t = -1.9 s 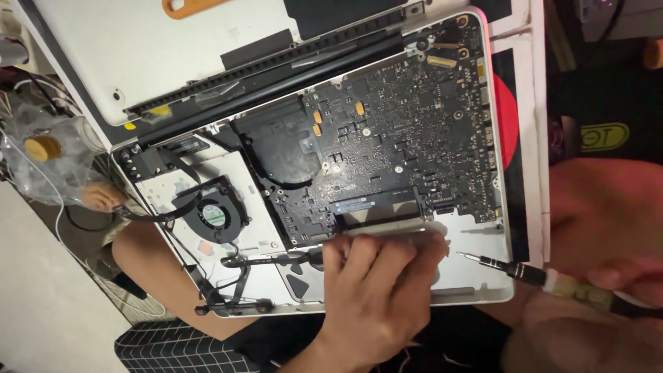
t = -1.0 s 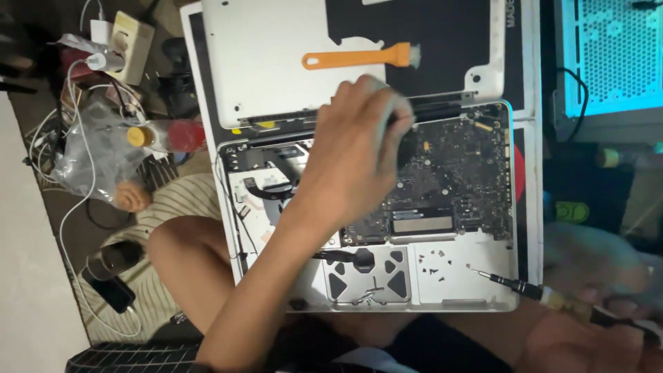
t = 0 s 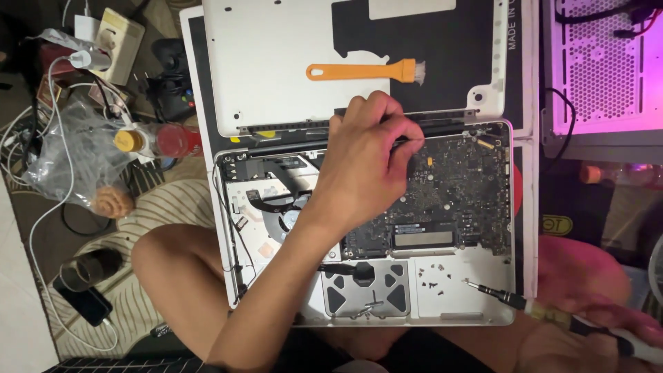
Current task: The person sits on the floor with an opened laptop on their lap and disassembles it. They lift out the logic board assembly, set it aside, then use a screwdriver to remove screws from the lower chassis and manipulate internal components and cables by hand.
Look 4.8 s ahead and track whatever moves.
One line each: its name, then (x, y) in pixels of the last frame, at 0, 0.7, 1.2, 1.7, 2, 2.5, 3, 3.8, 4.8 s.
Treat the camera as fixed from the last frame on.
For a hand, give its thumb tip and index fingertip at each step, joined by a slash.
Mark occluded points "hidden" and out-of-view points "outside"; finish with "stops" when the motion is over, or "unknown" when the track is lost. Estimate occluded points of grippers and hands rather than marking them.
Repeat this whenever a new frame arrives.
black and white precision screwdriver: (559, 318) (631, 235) (537, 165) (531, 163) (529, 160) (521, 146) (515, 139) (490, 125) (513, 105)
left hand: (405, 148)/(414, 149) (406, 148)/(420, 147) (403, 149)/(419, 147) (406, 151)/(421, 147) (406, 153)/(424, 142) (408, 149)/(422, 138) (410, 141)/(427, 135) (413, 140)/(428, 128) (411, 138)/(428, 125)
right hand: (612, 364)/(648, 352) (633, 278)/(657, 268) (535, 161)/(588, 147) (528, 155)/(581, 154) (526, 151)/(576, 149) (494, 130)/(577, 121) (481, 133)/(575, 119) (492, 140)/(505, 88) (497, 127)/(535, 78)

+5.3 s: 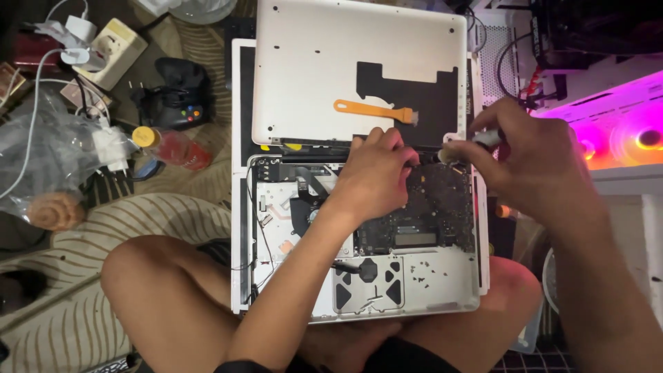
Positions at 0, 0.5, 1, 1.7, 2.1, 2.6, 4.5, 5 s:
black and white precision screwdriver: (466, 146) (466, 152) (469, 150) (465, 151) (461, 150) (469, 154) (511, 295) (517, 307)
right hand: (454, 157)/(481, 134) (467, 162)/(474, 138) (464, 153)/(484, 130) (462, 154)/(472, 144) (448, 152)/(475, 136) (467, 161)/(473, 149) (532, 313)/(535, 313) (535, 323)/(540, 325)

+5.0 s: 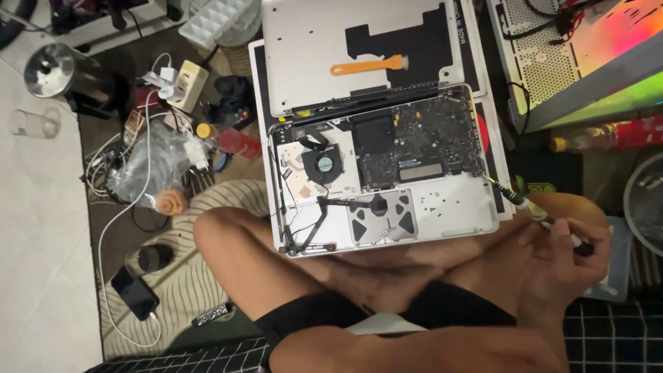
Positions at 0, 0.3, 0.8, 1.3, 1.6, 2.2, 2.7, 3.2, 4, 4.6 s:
black and white precision screwdriver: (539, 214) (530, 230) (466, 270) (499, 255) (493, 258) (489, 264) (457, 255) (452, 255) (472, 265) (456, 267)
right hand: (561, 226)/(569, 228) (554, 239)/(569, 237) (488, 273)/(501, 265) (521, 257)/(536, 252) (515, 262)/(532, 257) (508, 269)/(525, 261) (469, 260)/(485, 250) (463, 259)/(481, 248) (487, 271)/(504, 259) (469, 274)/(484, 263)

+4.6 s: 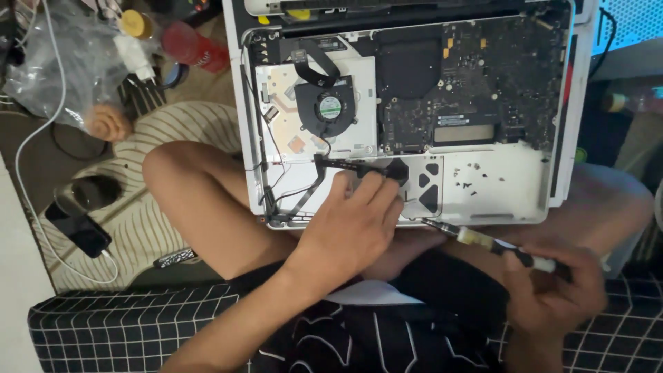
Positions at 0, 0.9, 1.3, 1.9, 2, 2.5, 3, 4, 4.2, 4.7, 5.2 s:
black and white precision screwdriver: (497, 247) (508, 255) (513, 258) (510, 251) (507, 254) (520, 268) (586, 254) (602, 256) (605, 267) (615, 295) (578, 242)
left hand: (390, 214)/(388, 195) (393, 224)/(401, 204) (413, 251)/(425, 240) (450, 262)/(429, 247) (464, 271)/(464, 250) (441, 253)/(464, 233) (475, 219)/(491, 178) (485, 217)/(494, 210) (486, 230)/(494, 221) (477, 251)/(477, 235) (460, 231)/(470, 188)
right hand: (513, 258)/(539, 250) (520, 269)/(542, 259) (523, 275)/(550, 266) (526, 264)/(552, 256) (525, 266)/(548, 256) (523, 283)/(553, 269) (593, 261)/(652, 255) (612, 266)/outside (620, 287)/outside (637, 324)/outside (587, 250)/(643, 247)

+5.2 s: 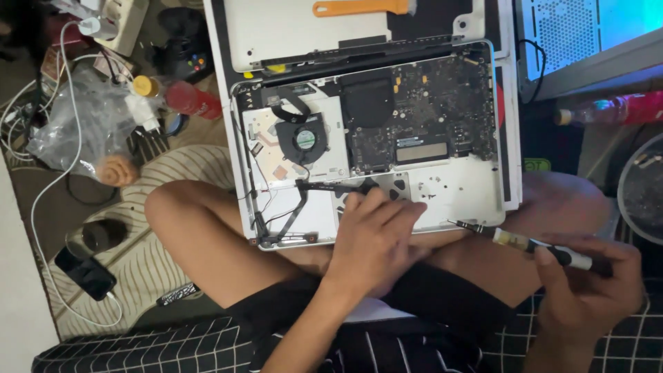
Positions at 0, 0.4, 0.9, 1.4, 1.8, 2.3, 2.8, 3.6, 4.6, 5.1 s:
black and white precision screwdriver: (530, 246) (534, 243) (493, 259) (490, 250) (481, 243) (483, 246) (517, 254) (546, 248) (537, 249) (537, 250)
left hand: (422, 244)/(424, 206) (428, 233)/(435, 204) (409, 251)/(412, 243) (349, 225)/(349, 210) (368, 233)/(378, 210) (388, 236)/(392, 230) (427, 241)/(429, 228) (440, 237)/(445, 206) (444, 144)/(460, 133) (451, 145)/(454, 137)
right hand: (540, 253)/(582, 246) (545, 250)/(588, 243) (510, 266)/(537, 253) (502, 258)/(534, 243) (491, 251)/(520, 239) (498, 255)/(527, 240) (535, 259)/(565, 247) (563, 254)/(599, 248) (553, 255)/(588, 246) (554, 256)/(589, 247)

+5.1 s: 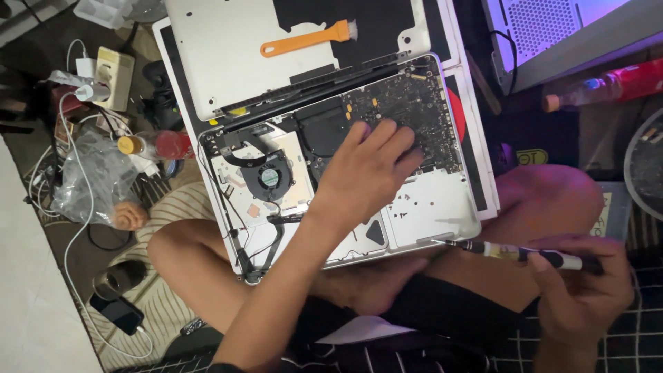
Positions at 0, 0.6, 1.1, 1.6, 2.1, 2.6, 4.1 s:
black and white precision screwdriver: (518, 254) (519, 254) (538, 195) (508, 167) (517, 173) (501, 165) (496, 160)
left hand: (406, 164)/(409, 155) (413, 159)/(418, 154) (399, 164)/(409, 150) (393, 171)/(398, 152) (392, 168)/(403, 160) (400, 163)/(409, 155) (394, 167)/(409, 154)
right hand: (536, 260)/(569, 247) (536, 262)/(568, 248) (548, 203)/(598, 188) (523, 171)/(561, 148) (529, 175)/(570, 158) (511, 162)/(535, 151) (506, 162)/(524, 145)

